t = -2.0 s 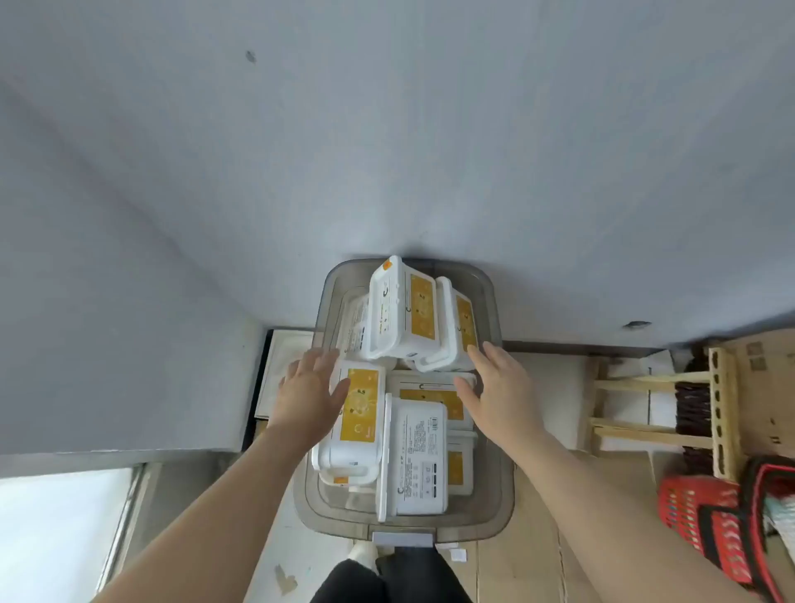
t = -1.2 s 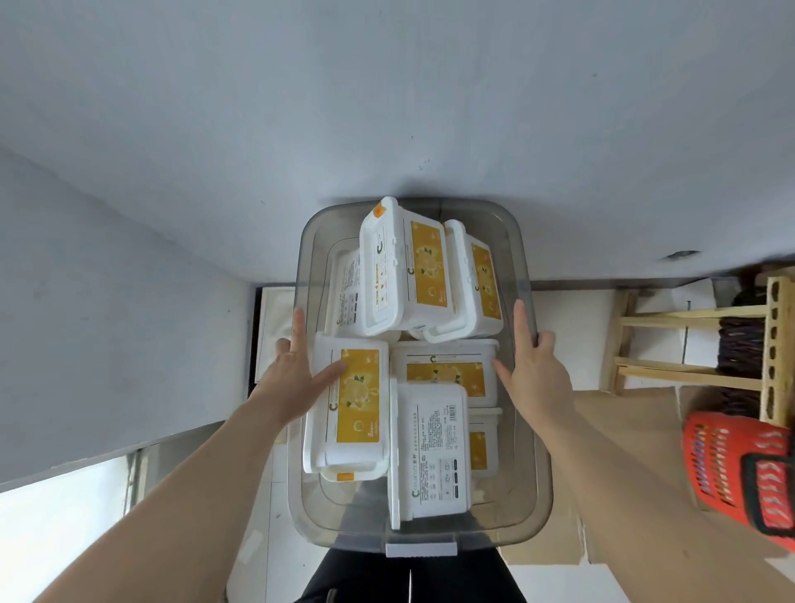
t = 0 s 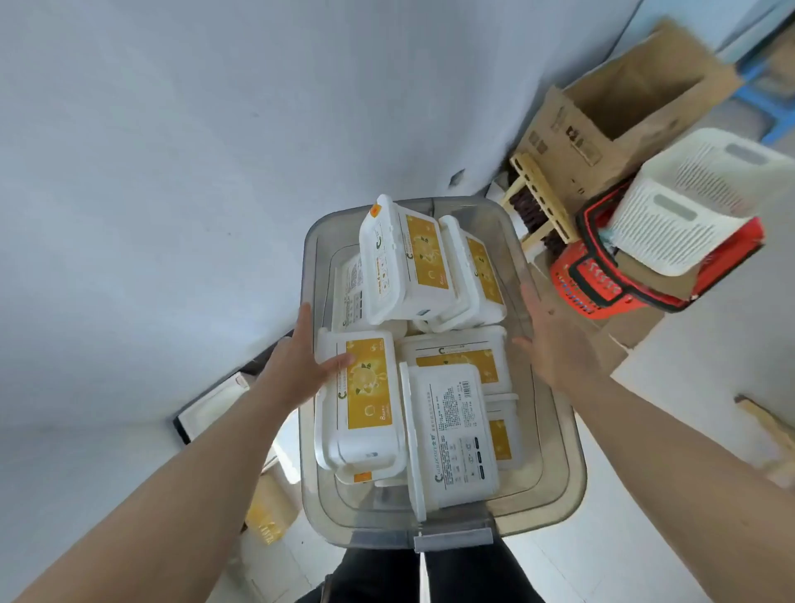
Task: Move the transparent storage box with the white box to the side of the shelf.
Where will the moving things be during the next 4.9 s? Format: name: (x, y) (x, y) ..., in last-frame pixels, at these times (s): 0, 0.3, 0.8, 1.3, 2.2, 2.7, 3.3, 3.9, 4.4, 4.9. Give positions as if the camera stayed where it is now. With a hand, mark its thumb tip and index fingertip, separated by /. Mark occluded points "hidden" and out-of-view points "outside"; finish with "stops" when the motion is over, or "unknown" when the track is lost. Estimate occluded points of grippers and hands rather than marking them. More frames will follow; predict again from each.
transparent storage box: (432, 370) (555, 389) (785, 432) outside outside outside outside outside outside outside
white box with yellow label: (361, 398) (483, 394) (719, 407) outside outside outside outside outside outside outside
white box with yellow label: (406, 262) (571, 270) outside outside outside outside outside outside outside outside
white box with yellow label: (450, 435) (560, 458) (776, 493) outside outside outside outside outside outside outside
white box with yellow label: (502, 435) (609, 477) outside outside outside outside outside outside outside outside
left hand: (356, 354)/(311, 302) (490, 348)/(458, 283) (746, 368)/(711, 295) outside outside outside outside outside outside outside
right hand: (513, 336)/(523, 279) (664, 375)/(706, 304) outside outside outside outside outside outside outside outside

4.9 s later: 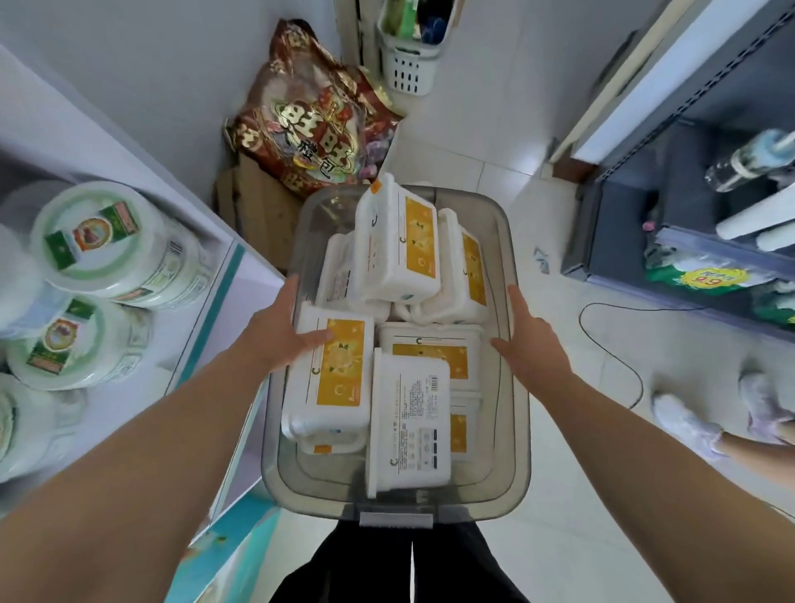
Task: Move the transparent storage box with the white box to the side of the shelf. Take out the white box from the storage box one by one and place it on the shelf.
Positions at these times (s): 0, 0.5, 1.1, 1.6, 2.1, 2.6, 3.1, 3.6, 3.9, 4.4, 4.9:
white box with yellow label: (330, 373) (330, 373) (336, 370) (325, 388) (329, 380) (329, 418) hidden hidden hidden hidden hidden
left hand: (336, 333)/(298, 276) (339, 342)/(302, 278) (332, 383)/(304, 358) (331, 434)/(284, 437) (317, 410)/(284, 412) (296, 457)/(282, 468) unknown
right hand: (490, 338)/(513, 285) (480, 349)/(512, 294) (451, 353)/(459, 312) (329, 364)/(322, 323) (300, 353)/(296, 305) (314, 386)/(307, 333) unknown

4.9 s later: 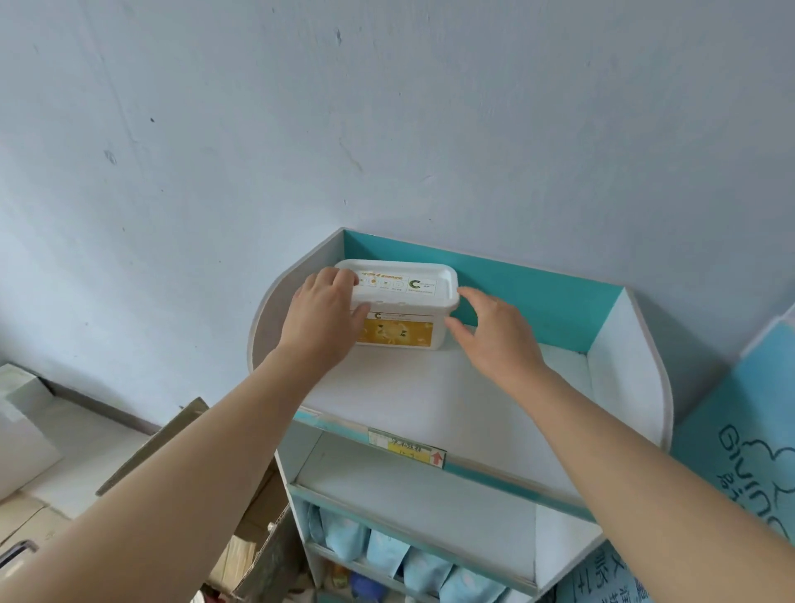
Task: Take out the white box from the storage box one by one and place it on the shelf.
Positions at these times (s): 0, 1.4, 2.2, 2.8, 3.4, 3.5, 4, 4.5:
white box with yellow label: (396, 305) hidden hidden hidden (381, 298) stops
white box with yellow label: outside outside outside outside outside outside outside (544, 427)
left hand: (366, 302)/(354, 280) outside outside outside outside outside outside (467, 417)/(448, 387)

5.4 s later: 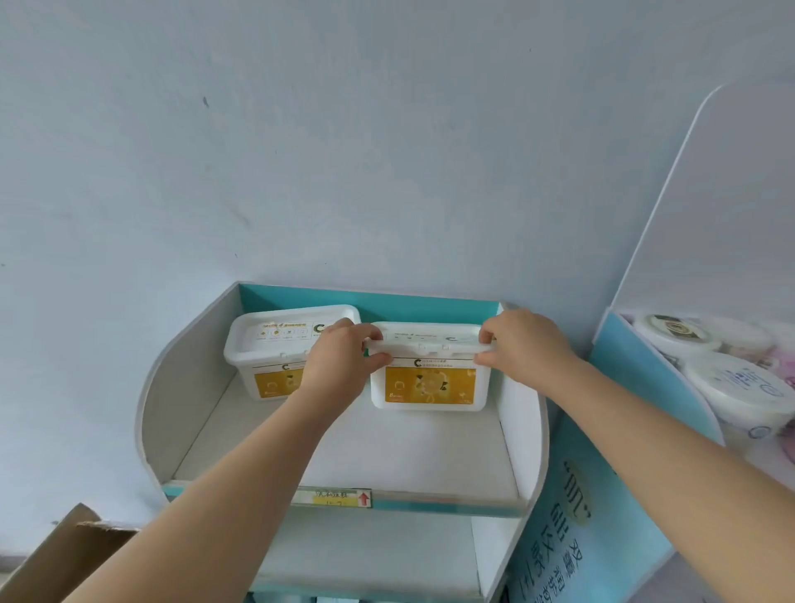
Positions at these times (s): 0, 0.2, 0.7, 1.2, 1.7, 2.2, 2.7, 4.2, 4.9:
left hand: (390, 351)/(380, 336) (388, 363)/(377, 347) (393, 365)/(385, 330) (555, 570)/(542, 525) outside outside outside outside outside
right hand: (474, 353)/(483, 345) (472, 368)/(478, 359) (465, 373)/(472, 340) (632, 600)/(642, 543) outside outside outside outside outside

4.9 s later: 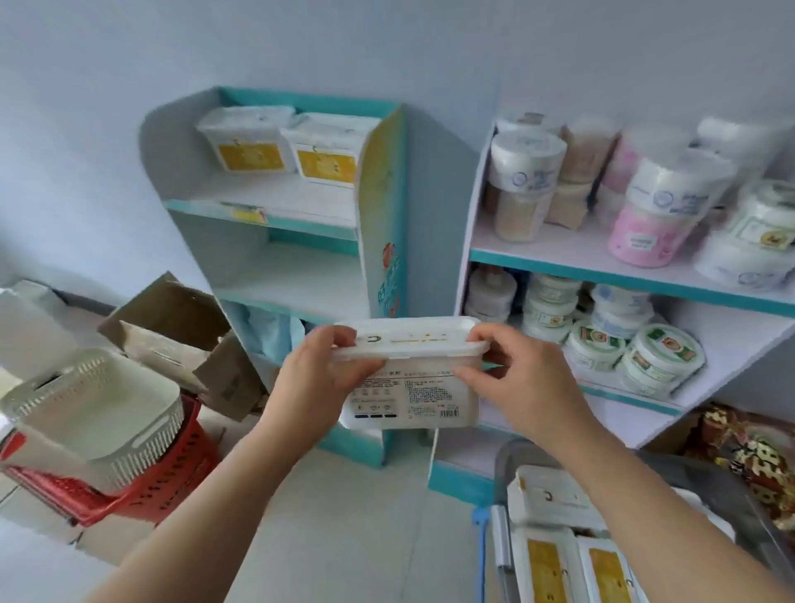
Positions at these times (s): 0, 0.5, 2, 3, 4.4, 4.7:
white box with yellow label: (410, 373) (208, 199) (213, 158) stops
white box with yellow label: (547, 568) (547, 568) (547, 568) (547, 568) (549, 582) (549, 584)
left hand: (378, 355)/(357, 338) (179, 175)/(157, 173) (197, 169)/(198, 148) (519, 509)/(525, 492) (586, 556)/(573, 545) (576, 556)/(578, 543)
right hand: (456, 372)/(462, 346) (251, 191)/(255, 165) (255, 178)/(272, 159) outside (584, 590)/(601, 598) (589, 591)/(604, 593)

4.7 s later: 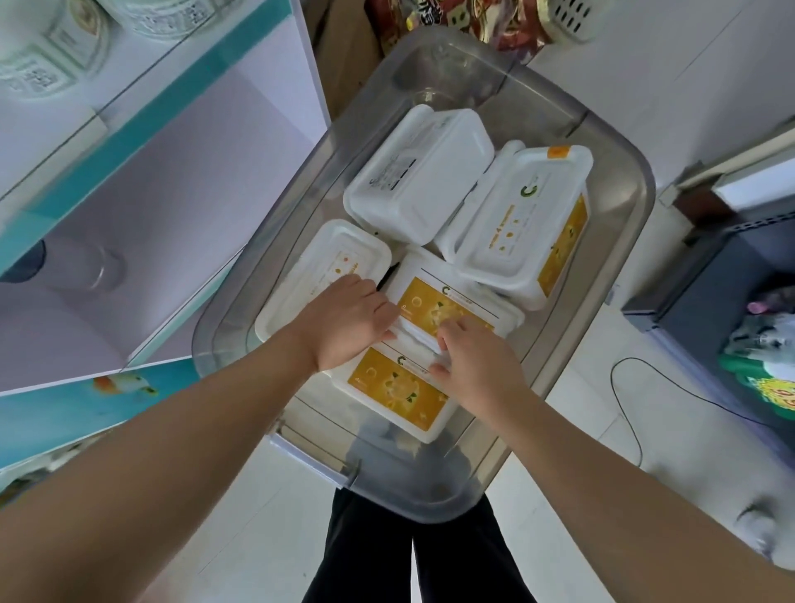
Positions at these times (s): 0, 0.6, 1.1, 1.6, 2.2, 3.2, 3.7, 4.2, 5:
white box with yellow label: (397, 384) (406, 416) (264, 548) hidden hidden hidden hidden hidden hidden
left hand: (391, 332)/(382, 318) (399, 356)/(385, 340) (100, 575)/(94, 481) unknown
right hand: (427, 353)/(437, 331) (442, 388)/(458, 376) (370, 468)/(391, 403) unknown

